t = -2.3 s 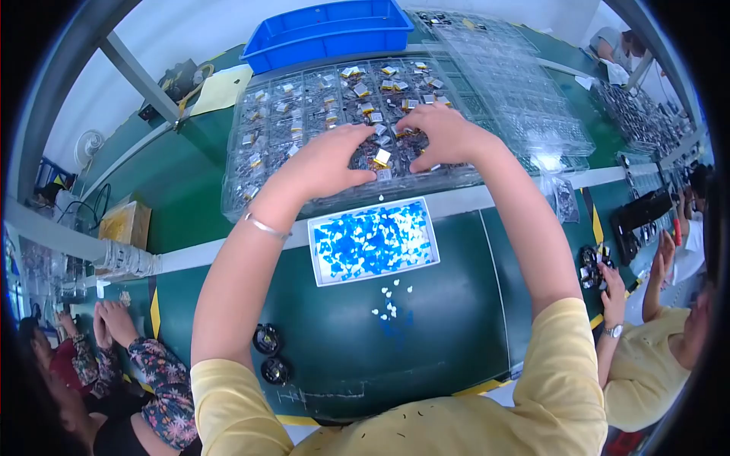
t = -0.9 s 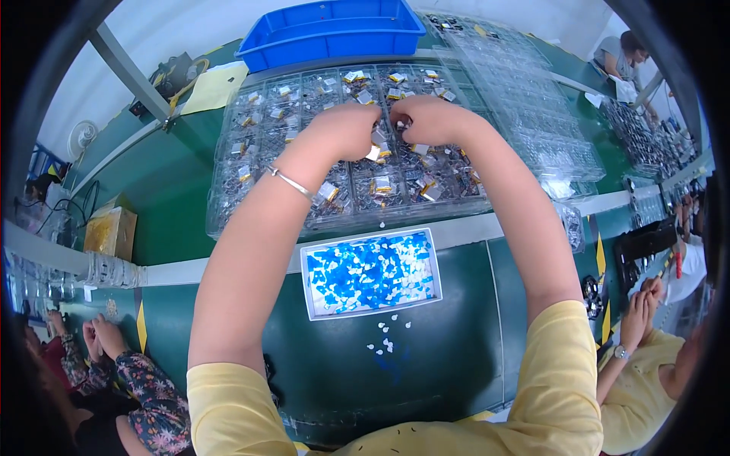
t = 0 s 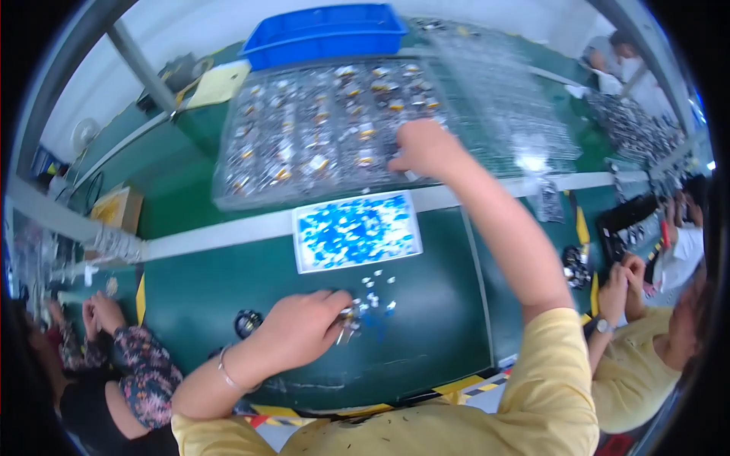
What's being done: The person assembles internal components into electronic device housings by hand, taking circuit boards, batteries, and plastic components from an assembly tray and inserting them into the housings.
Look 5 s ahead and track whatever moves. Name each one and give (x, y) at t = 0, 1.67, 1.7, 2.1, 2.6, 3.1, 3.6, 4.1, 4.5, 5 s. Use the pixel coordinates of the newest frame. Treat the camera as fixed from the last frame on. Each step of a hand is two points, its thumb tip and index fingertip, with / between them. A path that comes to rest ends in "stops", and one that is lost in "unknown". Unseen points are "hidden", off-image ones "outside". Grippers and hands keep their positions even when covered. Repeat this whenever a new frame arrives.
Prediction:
black round watch housing: (249, 324) (249, 324) (249, 324) (249, 324) (249, 324) (249, 324) (249, 324) (246, 328) (325, 292) (337, 301)
bunch of circuit boards with batteries: (348, 319) (312, 337) stops
circuit board with wired battery: hidden (325, 311) (326, 312) (353, 315) (337, 309) (339, 307) (349, 315) (353, 303) (369, 301) (375, 299)
left hand: (337, 327)/(345, 309) (321, 313)/(327, 301) (321, 314)/(328, 301) (350, 319)/(353, 314) (347, 321)/(347, 318) (348, 320)/(350, 314) (333, 332)/(344, 302) (254, 334)/(247, 310) (326, 291)/(332, 273) (332, 310)/(333, 285)
right hand: (397, 167)/(406, 151) (381, 334)/(361, 301) (383, 336)/(362, 305) (355, 312)/(349, 302) (352, 314)/(346, 304) (373, 298)/(369, 296) (363, 305)/(361, 300) (351, 302)/(351, 297) (353, 301)/(359, 297) (351, 301)/(365, 300)

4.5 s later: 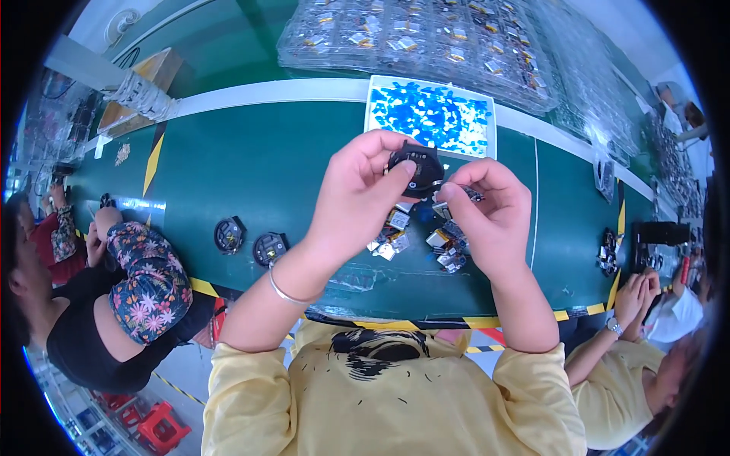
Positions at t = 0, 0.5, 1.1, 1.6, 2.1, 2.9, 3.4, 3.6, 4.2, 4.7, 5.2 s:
black round watch housing: (414, 171) (427, 183) (419, 184) (420, 186) (407, 185) (411, 180) (412, 178) (417, 180) (416, 169) (401, 184) (394, 190)
circuit board with wired battery: (462, 195) (467, 196) (465, 189) (463, 198) (451, 198) (458, 193) (454, 185) (452, 181) (445, 170) (440, 160) (426, 163)
left hand: (413, 171)/(424, 153) (412, 195)/(425, 165) (411, 192)/(423, 165) (409, 199)/(422, 171) (407, 185)/(417, 156) (406, 185)/(417, 162) (408, 193)/(415, 157) (416, 198)/(421, 157) (400, 184)/(409, 145) (397, 171)/(413, 151) (399, 176)/(407, 173)
right hand: (442, 190)/(452, 187) (438, 190)/(456, 193) (431, 189)/(452, 192) (426, 191)/(429, 176) (432, 186)/(441, 180) (433, 185)/(445, 180) (427, 174)/(430, 162) (429, 179)/(418, 167) (418, 170)/(412, 156) (439, 168)/(444, 168) (429, 191)/(435, 167)

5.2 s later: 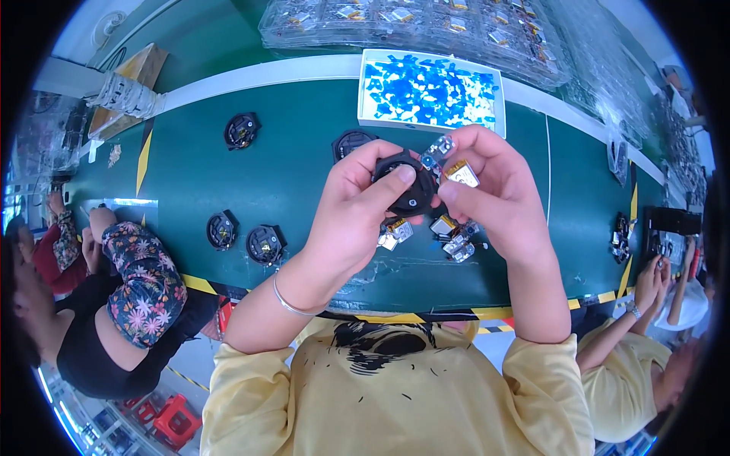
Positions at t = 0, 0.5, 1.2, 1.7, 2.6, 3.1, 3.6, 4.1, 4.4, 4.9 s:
black round watch housing: (404, 185) (412, 198) (440, 177) (449, 178) (448, 172) (454, 179) (453, 183) (448, 177) (443, 169) (406, 212)
circuit board with wired battery: (438, 153) (437, 156) (427, 135) (440, 144) (440, 136) (445, 149) (439, 155) (436, 147) (432, 132) (416, 157)
left hand: (410, 167)/(418, 163) (409, 185)/(424, 168) (423, 189)/(424, 144) (433, 203)/(431, 143) (425, 191)/(422, 138) (432, 203)/(433, 145) (430, 202)/(434, 146) (425, 197)/(426, 151) (422, 189)/(422, 143) (409, 174)/(429, 176)
right hand: (442, 184)/(448, 157) (448, 183)/(449, 148) (435, 173)/(436, 160) (436, 184)/(439, 152) (435, 175)/(439, 151) (436, 187)/(445, 161) (433, 192)/(445, 165) (431, 184)/(440, 161) (427, 176)/(434, 155) (436, 187)/(433, 155)

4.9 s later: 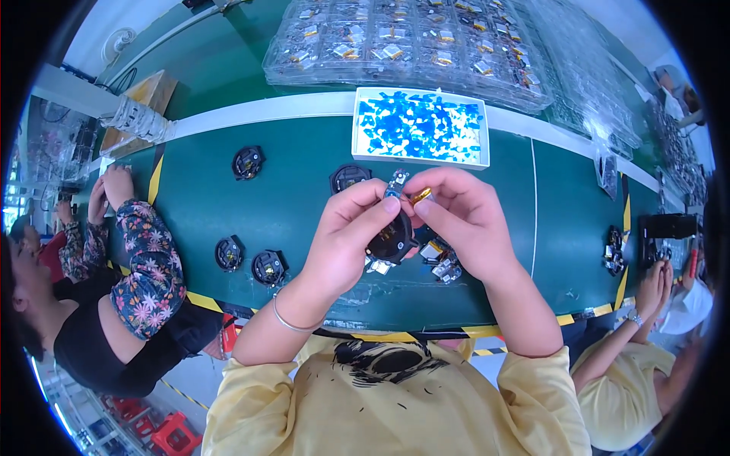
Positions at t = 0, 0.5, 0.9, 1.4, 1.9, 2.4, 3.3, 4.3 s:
black round watch housing: (388, 234) (398, 239) (388, 224) (377, 238) (371, 233) (370, 225) (395, 226) (398, 217)
circuit board with wired battery: (397, 185) (403, 185) (405, 191) (378, 192) (366, 192) (356, 184) (427, 202) (432, 194)
left hand: (390, 200)/(409, 202) (393, 204)/(416, 207) (402, 210)/(413, 202) (398, 209)/(404, 203) (390, 209)/(391, 202) (381, 193)/(385, 189) (403, 228)/(417, 193) (409, 221)/(417, 180)
right hand: (415, 211)/(412, 182) (440, 194)/(441, 182) (435, 215)/(439, 208) (423, 225)/(421, 220) (442, 192)/(438, 192) (451, 198)/(452, 190) (425, 222)/(428, 211) (421, 203)/(428, 191)

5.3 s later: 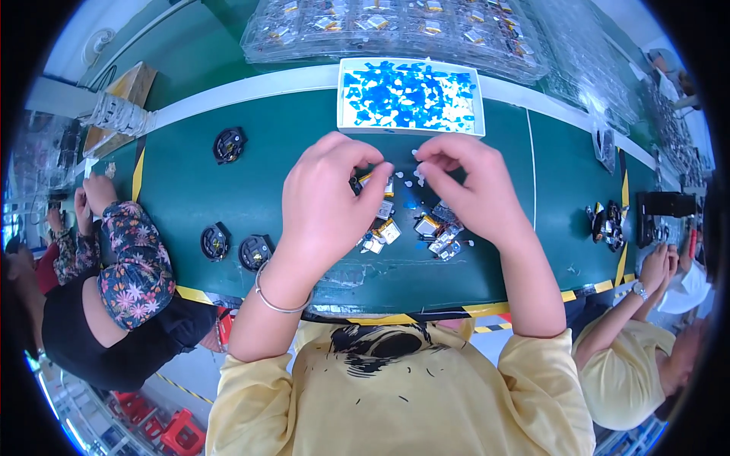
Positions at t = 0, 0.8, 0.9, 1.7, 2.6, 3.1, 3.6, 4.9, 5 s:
black round watch housing: (337, 154) (337, 154) (337, 154) (337, 154) (337, 154) (337, 154) (345, 162) (396, 195) (396, 195)
circuit board with wired battery: (363, 182) (408, 195) (405, 192) (410, 205) (396, 208) (409, 180) (440, 172) (443, 203) (444, 203)
left hand: (393, 182)/(375, 171) (398, 193)/(411, 182) (403, 195)/(411, 189) (407, 200)/(411, 202) (405, 203)/(411, 202) (393, 178)/(407, 162) (346, 168)/(338, 146) (396, 195)/(409, 169) (396, 196)/(410, 170)
right hand: (428, 170)/(428, 159) (424, 200)/(420, 182) (422, 200)/(418, 183) (421, 186)/(421, 181) (425, 188)/(427, 182) (430, 171)/(428, 158) (436, 172)/(439, 166) (431, 199)/(434, 193) (431, 203)/(434, 194)

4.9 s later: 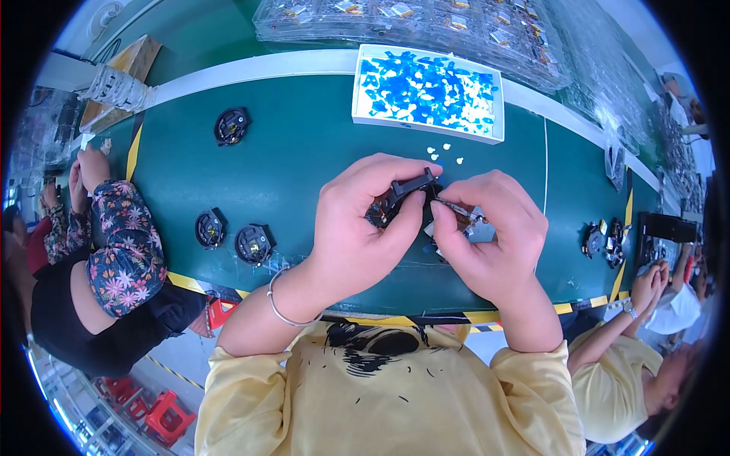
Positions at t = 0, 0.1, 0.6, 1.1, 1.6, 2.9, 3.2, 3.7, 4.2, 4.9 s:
circuit board with wired battery: (459, 210) (459, 210) (468, 212) (465, 212) (459, 211) (460, 217) (458, 218) (454, 182) (452, 185) (447, 180)
right hand: (445, 204)/(450, 199) (444, 207)/(450, 200) (452, 210)/(460, 203) (449, 209)/(456, 201) (445, 204)/(448, 198) (444, 208)/(450, 201) (439, 209)/(445, 202) (441, 181)/(437, 181) (441, 187)/(440, 186) (458, 187)/(440, 158)

